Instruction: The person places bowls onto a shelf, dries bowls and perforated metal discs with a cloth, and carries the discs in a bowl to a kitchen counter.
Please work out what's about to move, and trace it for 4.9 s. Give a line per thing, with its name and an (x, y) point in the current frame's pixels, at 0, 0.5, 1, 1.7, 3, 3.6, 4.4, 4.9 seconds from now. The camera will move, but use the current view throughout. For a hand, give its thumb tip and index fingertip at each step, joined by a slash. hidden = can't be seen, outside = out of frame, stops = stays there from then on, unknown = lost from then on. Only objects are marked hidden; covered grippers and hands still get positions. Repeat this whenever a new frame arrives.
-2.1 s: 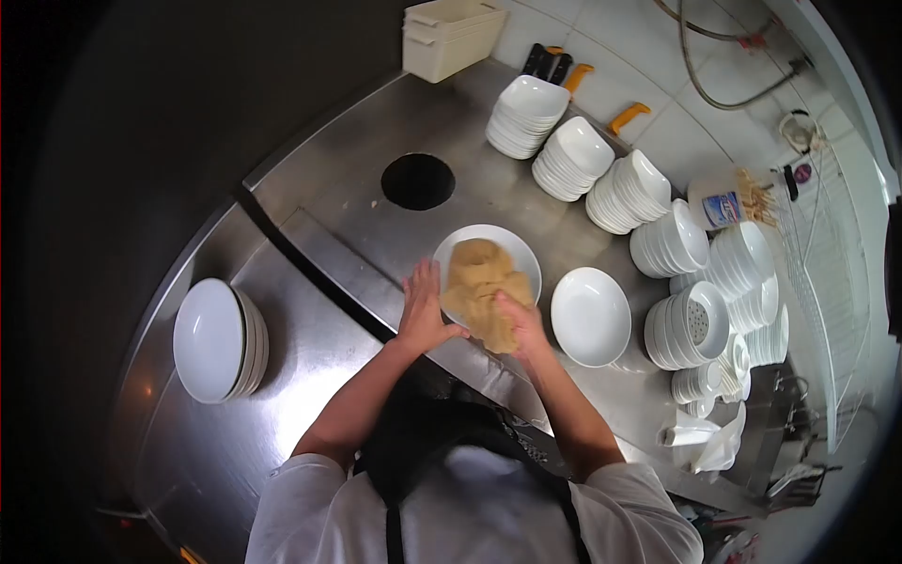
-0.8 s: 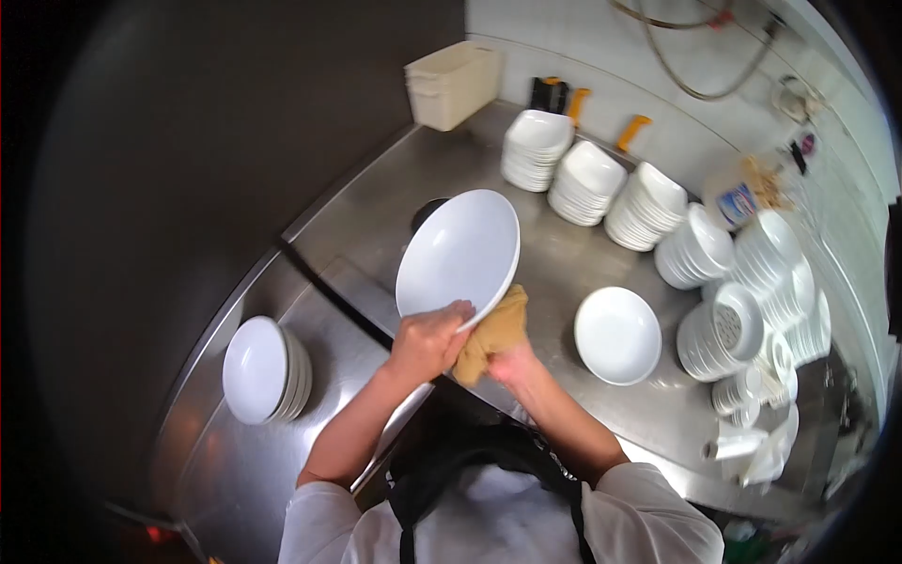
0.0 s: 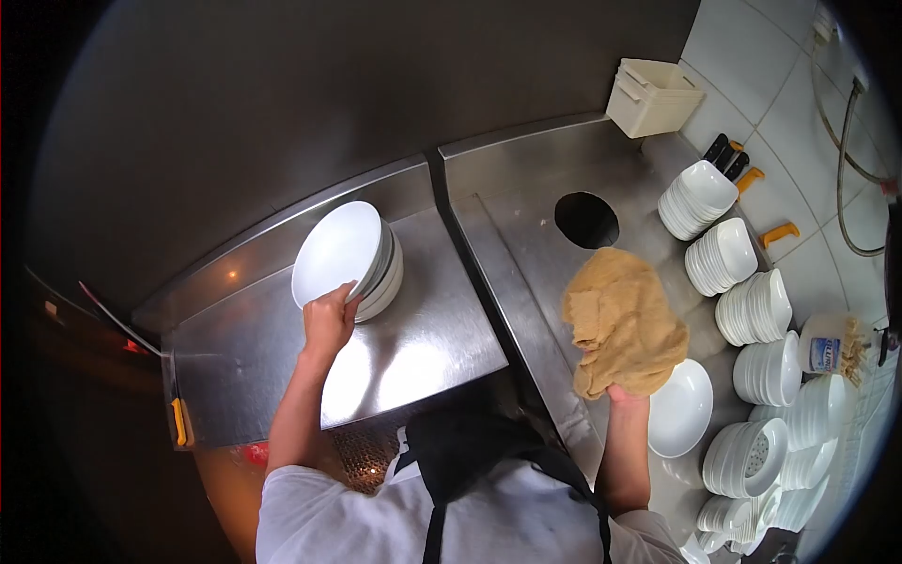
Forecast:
tan cloth: (624, 323) (657, 364) (709, 517) (677, 485) (641, 354) (624, 371) (599, 331) (663, 433)
large white bowl: (678, 410) (676, 407) (675, 404) (656, 307) (626, 383) (636, 360) (628, 352) (625, 367)
left hand: (357, 299)/(353, 285) (391, 291)/(379, 264) (615, 417)/(633, 412) (635, 324)/(631, 321) (577, 381)/(585, 378) (574, 392)/(576, 378) (574, 395)/(590, 314) (568, 376)/(600, 368)
right hand: (659, 331)/(628, 306) (690, 379)/(672, 346) (712, 547)/(729, 512) (665, 492)/(683, 478) (627, 386)/(634, 363) (605, 382)/(614, 381) (567, 361)/(588, 335) (671, 453)/(670, 426)

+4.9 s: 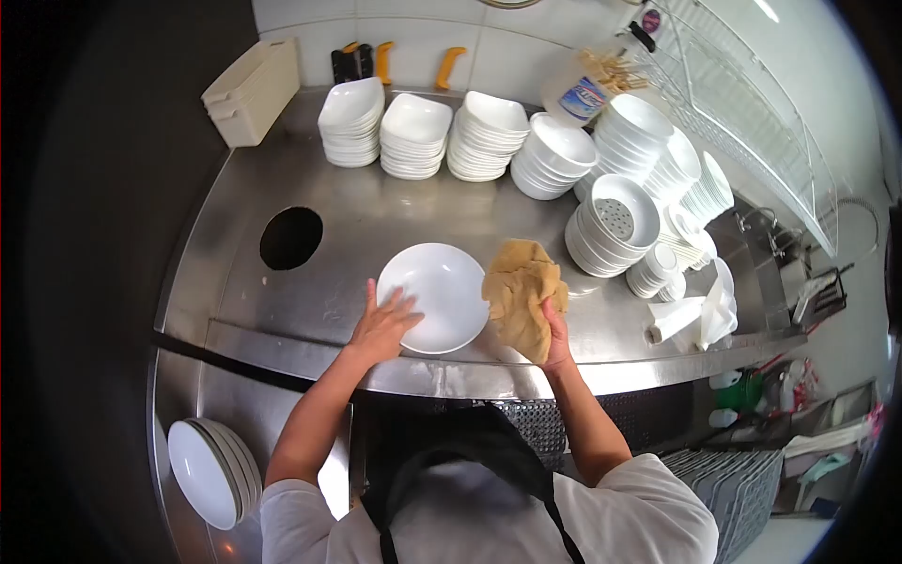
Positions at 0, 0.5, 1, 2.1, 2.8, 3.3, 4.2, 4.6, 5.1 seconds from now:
tan cloth: (523, 295) (506, 292) (470, 329) (420, 273) (499, 353) (601, 396) (673, 354) stops
large white bowl: (433, 298) (502, 295) (461, 248) (193, 480) (203, 474) stops
stack of perforated metal discs: (615, 219) (615, 219) (615, 219) (615, 219) (615, 219) (615, 219) (621, 225) (626, 225) (629, 229)
left hand: (412, 348)/(423, 314) (504, 340)/(503, 327) (465, 324)/(465, 310) (231, 489)/(221, 487) (348, 395)/(333, 372) (592, 352)/(599, 324) (621, 239)/(622, 203) (621, 241)/(629, 203) (628, 235)/(633, 207)
right hand: (548, 299)/(522, 284) (502, 325)/(522, 297) (490, 280)/(467, 276) (425, 266)/(395, 258) (528, 347)/(506, 328) (649, 388)/(634, 369) (732, 333)/(716, 317) stops

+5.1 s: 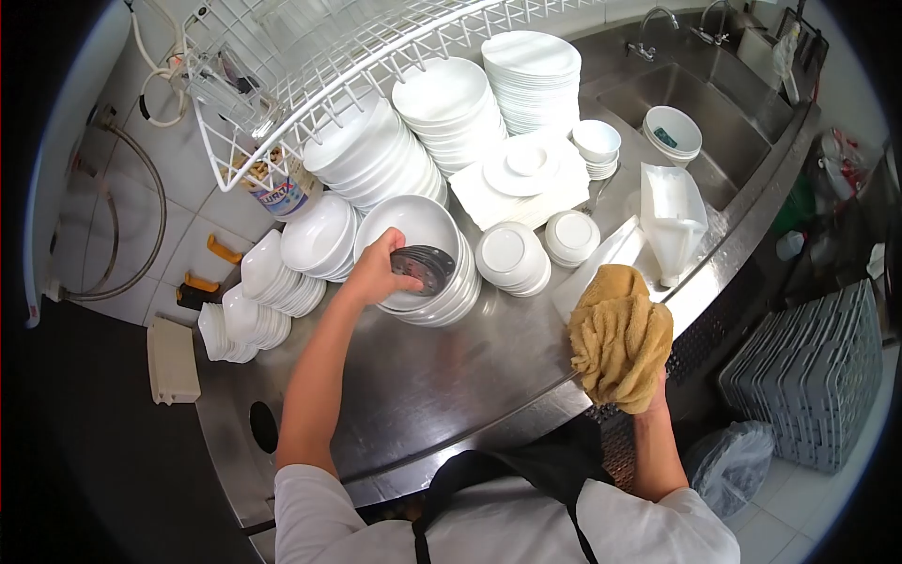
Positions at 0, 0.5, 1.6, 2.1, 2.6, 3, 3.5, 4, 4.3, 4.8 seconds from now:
tan cloth: (620, 338) (622, 336) (530, 346) (519, 362) (498, 384) stops
stack of perforated metal discs: (423, 269) (333, 315) (356, 448) (371, 434) (340, 421) (361, 425) (344, 455) (336, 467) (334, 471) (370, 549)
left hand: (418, 287)/(402, 249) (332, 324)/(316, 305) (352, 447)/(342, 439) (364, 434)/(357, 423) (327, 431)/(320, 412) (350, 433)/(340, 403) (341, 462)/(329, 445) (339, 473)/(328, 457) (340, 479)/(329, 463) (374, 554)/(360, 545)
right hand: (651, 334)/(621, 305) (648, 332)/(619, 304) (469, 422)/(468, 401) (488, 421)/(490, 406) (447, 441)/(461, 389) (367, 443)/(367, 426) (348, 455)/(344, 429) (336, 453)/(325, 438) (331, 458)/(323, 447) (325, 507)/(315, 504)

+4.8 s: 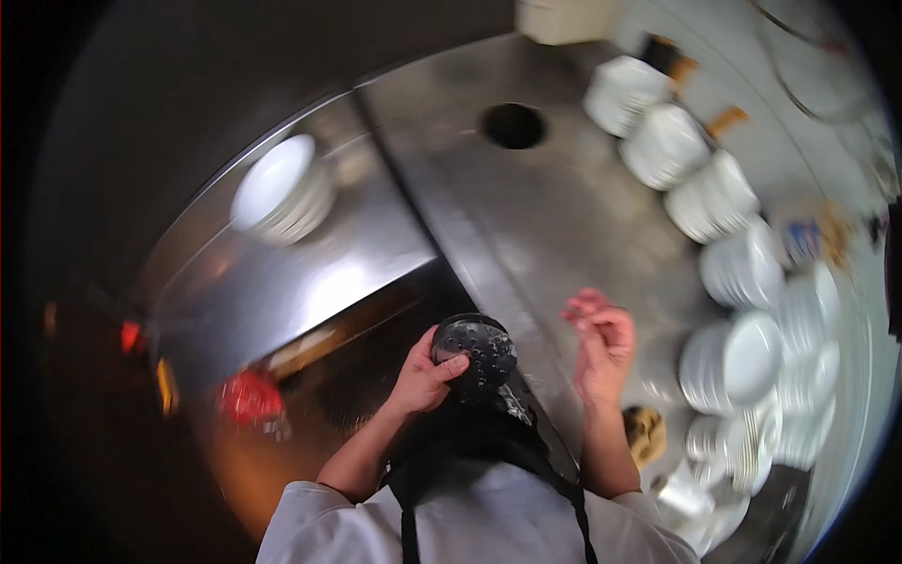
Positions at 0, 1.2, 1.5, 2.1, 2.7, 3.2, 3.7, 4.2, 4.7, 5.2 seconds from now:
large white bowl: (273, 182) (273, 182) (273, 182) (273, 182) (273, 182) (284, 194) (225, 261) (167, 457) (158, 510) (123, 463)
stack of large white bowls: (287, 195) (287, 195) (287, 195) (287, 195) (287, 195) (289, 199) (233, 264) (173, 454) (161, 510) (125, 464)
stack of perforated metal discs: (474, 354) (214, 471) (197, 403) (267, 188) (271, 180) (275, 190) (215, 261) (163, 458) (157, 515) (122, 468)
left hand: (466, 361)/(463, 329) (217, 473)/(216, 458) (197, 402)/(197, 387) (267, 185)/(263, 184) (248, 175)/(240, 172) (234, 206)/(263, 201) (176, 291)/(202, 277) (157, 491)/(162, 471) (167, 544)/(166, 528) (128, 497)/(133, 488)
right hand: (581, 322)/(588, 312) (210, 464)/(215, 457) (222, 372)/(231, 356) (334, 150)/(335, 157) (326, 149)/(332, 155) (330, 156)/(322, 164) (271, 203)/(268, 216) (163, 385)/(169, 401) (131, 474)/(144, 473) (104, 431)/(113, 433)

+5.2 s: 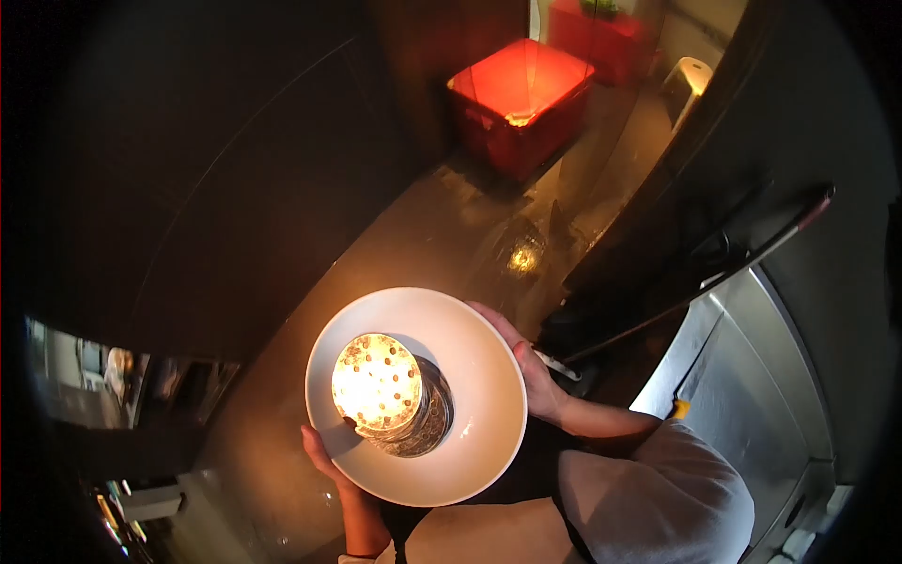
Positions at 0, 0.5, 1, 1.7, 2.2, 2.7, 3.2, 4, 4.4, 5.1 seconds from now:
large white bowl: (416, 396) (431, 127) (550, 24) outside outside outside outside outside outside outside
stack of large white bowls: (416, 398) (436, 154) (546, 45) (614, 4) outside outside outside outside outside outside
stack of perforated metal discs: (389, 393) (419, 136) (537, 31) outside outside outside outside outside outside outside
left hand: (299, 430)/(338, 411) (349, 128)/(387, 135) (486, 16)/(509, 29) outside outside outside outside outside outside outside
right hand: (519, 348)/(470, 309) (533, 128)/(505, 131) (613, 41)/(593, 48) (650, 15)/(640, 19) (673, 13)/(663, 15) outside outside outside outside outside

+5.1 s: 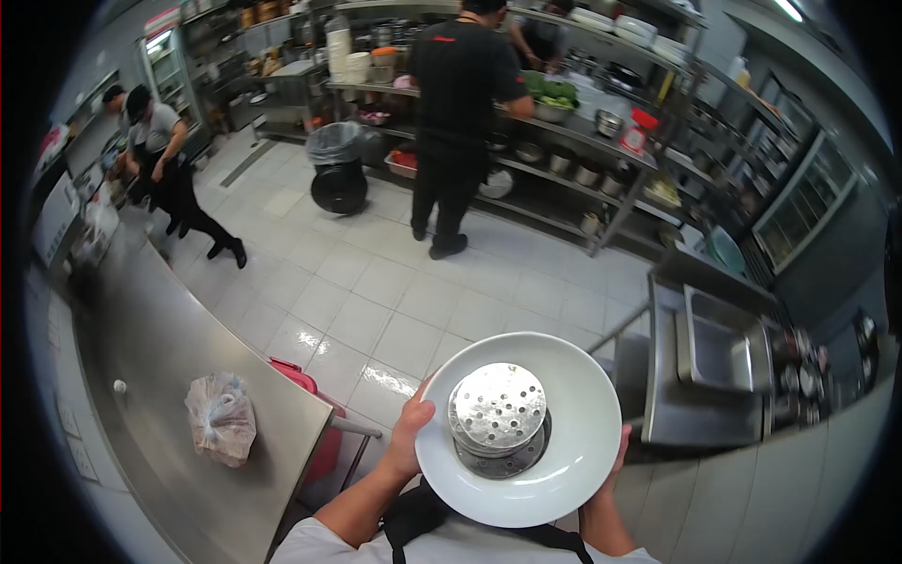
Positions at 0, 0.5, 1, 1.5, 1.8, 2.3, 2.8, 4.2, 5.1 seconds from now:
large white bowl: (519, 429) (460, 257) (376, 177) (334, 138) (303, 120) (273, 106) (251, 93) (281, 65) (293, 62)
stack of large white bowls: (519, 430) (460, 258) (376, 178) (334, 138) (303, 120) (273, 106) (251, 93) (281, 65) (293, 62)
stack of perforated metal discs: (499, 417) (442, 255) (364, 177) (326, 140) (295, 122) (267, 109) (247, 93) (279, 65) (291, 62)
left hand: (427, 405)/(453, 380) (381, 251)/(399, 252) (317, 168)/(336, 172) (292, 129)/(304, 139) (265, 129)/(277, 139) (244, 111)/(255, 120) (227, 101)/(237, 105) (269, 61)/(276, 65) (283, 59)/(288, 62)
right hand: (628, 429)/(585, 406) (539, 227)/(504, 233) (455, 160)/(427, 168) (390, 123)/(374, 136) (336, 94)/(327, 112) (301, 86)/(297, 102) (270, 77)/(267, 89) (296, 60)/(294, 64) (307, 57)/(303, 61)

